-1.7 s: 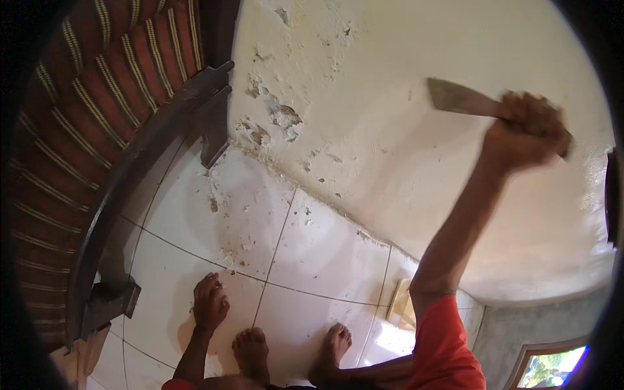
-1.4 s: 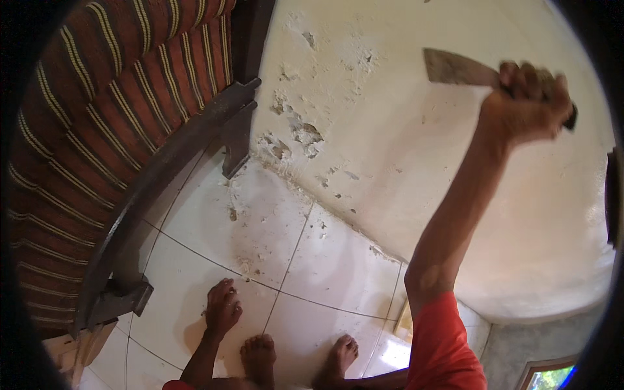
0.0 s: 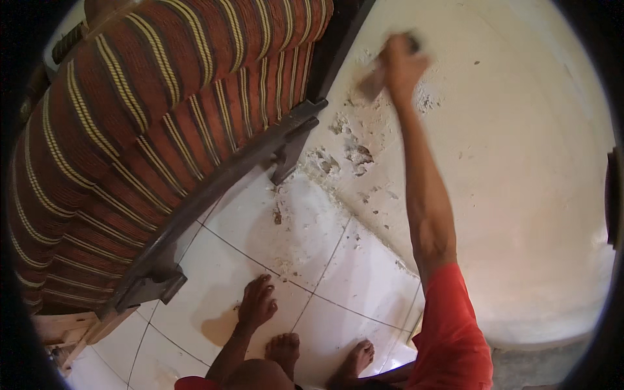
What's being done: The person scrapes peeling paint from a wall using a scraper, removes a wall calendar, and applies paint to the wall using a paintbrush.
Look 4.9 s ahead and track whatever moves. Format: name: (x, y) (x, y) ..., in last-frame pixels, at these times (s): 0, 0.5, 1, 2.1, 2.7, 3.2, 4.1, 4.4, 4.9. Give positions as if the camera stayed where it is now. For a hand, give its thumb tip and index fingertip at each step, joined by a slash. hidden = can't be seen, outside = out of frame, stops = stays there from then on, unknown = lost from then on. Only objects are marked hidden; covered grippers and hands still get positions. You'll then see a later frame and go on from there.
metal paint scraper with black handle: (382, 70) (400, 165) (390, 224) (393, 139) (391, 142) (396, 123) (354, 179) (357, 197) (391, 188)
left hand: (274, 303)/(272, 290) (271, 297)/(269, 284) (279, 309)/(277, 295) (288, 302)/(287, 288) (283, 304)/(282, 290) (274, 303)/(272, 290) (272, 309)/(270, 296) (274, 303)/(274, 291) (273, 301)/(272, 288)
right hand: (389, 38)/(389, 52) (413, 173)/(414, 170) (410, 237)/(403, 235) (397, 167)/(399, 152) (402, 166)/(404, 147) (395, 163)/(404, 136) (364, 201)/(361, 181) (370, 219)/(366, 200) (393, 215)/(400, 191)

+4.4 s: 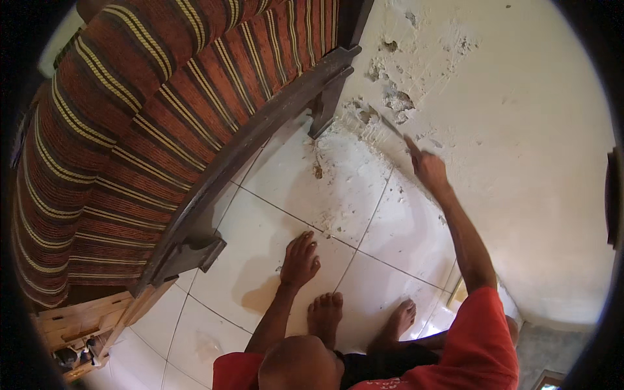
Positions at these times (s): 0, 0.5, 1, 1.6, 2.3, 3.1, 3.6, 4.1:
metal paint scraper with black handle: (398, 134) (436, 117) (432, 132) (417, 164) (402, 140) (390, 153) (455, 177) (440, 180)
left hand: (316, 257)/(315, 243) (315, 255)/(313, 240) (317, 255)/(315, 241) (319, 261)/(318, 246) (316, 251)/(313, 237) (317, 244)/(315, 230) (331, 243)/(330, 229) (340, 238)/(340, 224)
right hand: (414, 157)/(408, 136) (441, 148)/(446, 120) (436, 157)/(442, 135) (422, 176)/(423, 158) (407, 159)/(406, 144) (397, 165)/(395, 149) (458, 186)/(455, 177) (449, 185)/(445, 179)

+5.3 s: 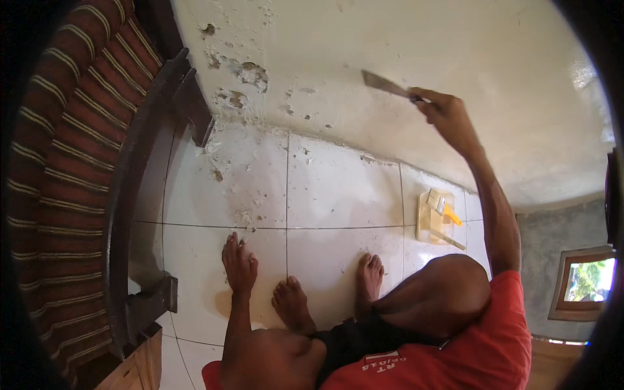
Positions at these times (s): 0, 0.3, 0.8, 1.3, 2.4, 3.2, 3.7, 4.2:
metal paint scraper with black handle: (402, 93) (400, 53) (387, 74) (438, 136) (350, 138) (352, 163) (348, 147) (390, 165)
left hand: (250, 255)/(241, 241) (247, 251)/(237, 237) (245, 250)/(237, 236) (253, 255)/(247, 241) (248, 246)/(242, 232) (232, 166)/(220, 152) (275, 113)/(262, 103) (343, 136)/(335, 125)
right hand: (421, 103)/(416, 91) (424, 65)/(417, 52) (409, 83)/(404, 73) (453, 143)/(447, 131) (362, 146)/(356, 138) (364, 177)/(362, 166) (358, 167)/(353, 151) (392, 178)/(394, 169)

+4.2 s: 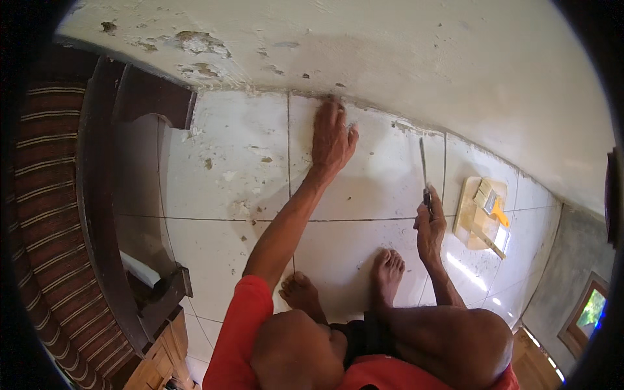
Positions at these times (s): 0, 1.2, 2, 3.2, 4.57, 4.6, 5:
metal paint scraper with black handle: (425, 180) (403, 207) (363, 227) (406, 205) (202, 141) (205, 144) (180, 172)
left hand: (351, 125)/(337, 107) (243, 124)/(231, 111) (224, 203)/(223, 187) (378, 160)/(384, 142) (179, 245)/(168, 236) (179, 247)/(168, 238) (171, 254)/(163, 245)
right hand: (424, 206)/(431, 186) (401, 235)/(406, 217) (368, 255)/(373, 232) (408, 234)/(413, 213) (219, 147)/(212, 139) (219, 154)/(212, 145) (172, 169)/(178, 171)

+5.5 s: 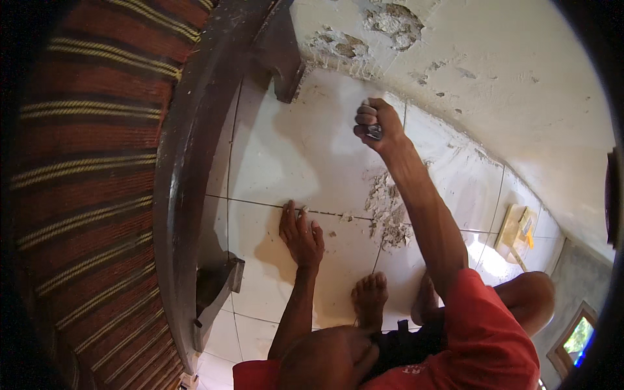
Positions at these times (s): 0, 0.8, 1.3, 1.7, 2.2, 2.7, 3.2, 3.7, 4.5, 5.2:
metal paint scraper with black handle: (371, 121) (332, 122) (280, 113) (291, 95) (310, 103) (401, 133) (392, 102) (323, 90) (320, 91) (437, 111)
left hand: (313, 222)/(303, 210) (306, 231)/(295, 220) (302, 240)/(293, 228) (298, 233)/(290, 219) (293, 244)/(283, 230) (303, 251)/(294, 239) (305, 249)/(295, 236) (298, 250)/(287, 236) (290, 250)/(277, 235) (302, 257)/(290, 244)
right hand: (368, 103)/(371, 113) (337, 112)/(335, 122) (286, 105)/(284, 103) (300, 90)/(299, 90) (311, 115)/(307, 116) (407, 144)/(398, 148) (399, 112)/(395, 125) (323, 99)/(329, 111) (321, 97)/(329, 114) (442, 116)/(427, 127)

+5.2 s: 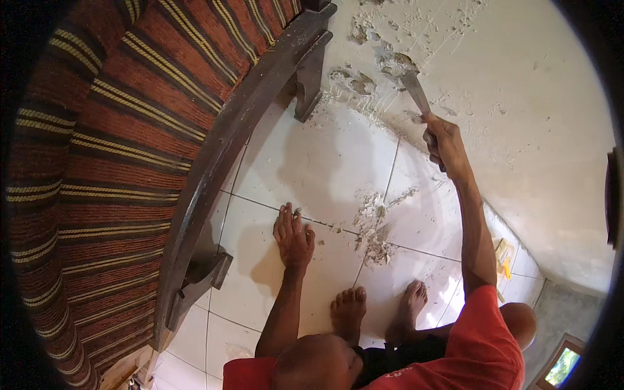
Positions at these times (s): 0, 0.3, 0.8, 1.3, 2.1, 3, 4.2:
metal paint scraper with black handle: (423, 107) (435, 109) (431, 83) (484, 113) (502, 52) (550, 56) (492, 63)
left hand: (306, 226)/(298, 212) (311, 230)/(303, 215) (314, 228)/(304, 213) (317, 235)/(306, 220) (318, 238)/(303, 219) (308, 256)/(293, 239) (305, 262)/(292, 247)
right hand: (426, 108)/(417, 120) (438, 109)/(427, 123) (438, 91)/(426, 106) (486, 123)/(470, 139) (507, 63)/(499, 90) (555, 68)/(540, 95) (497, 51)/(483, 96)

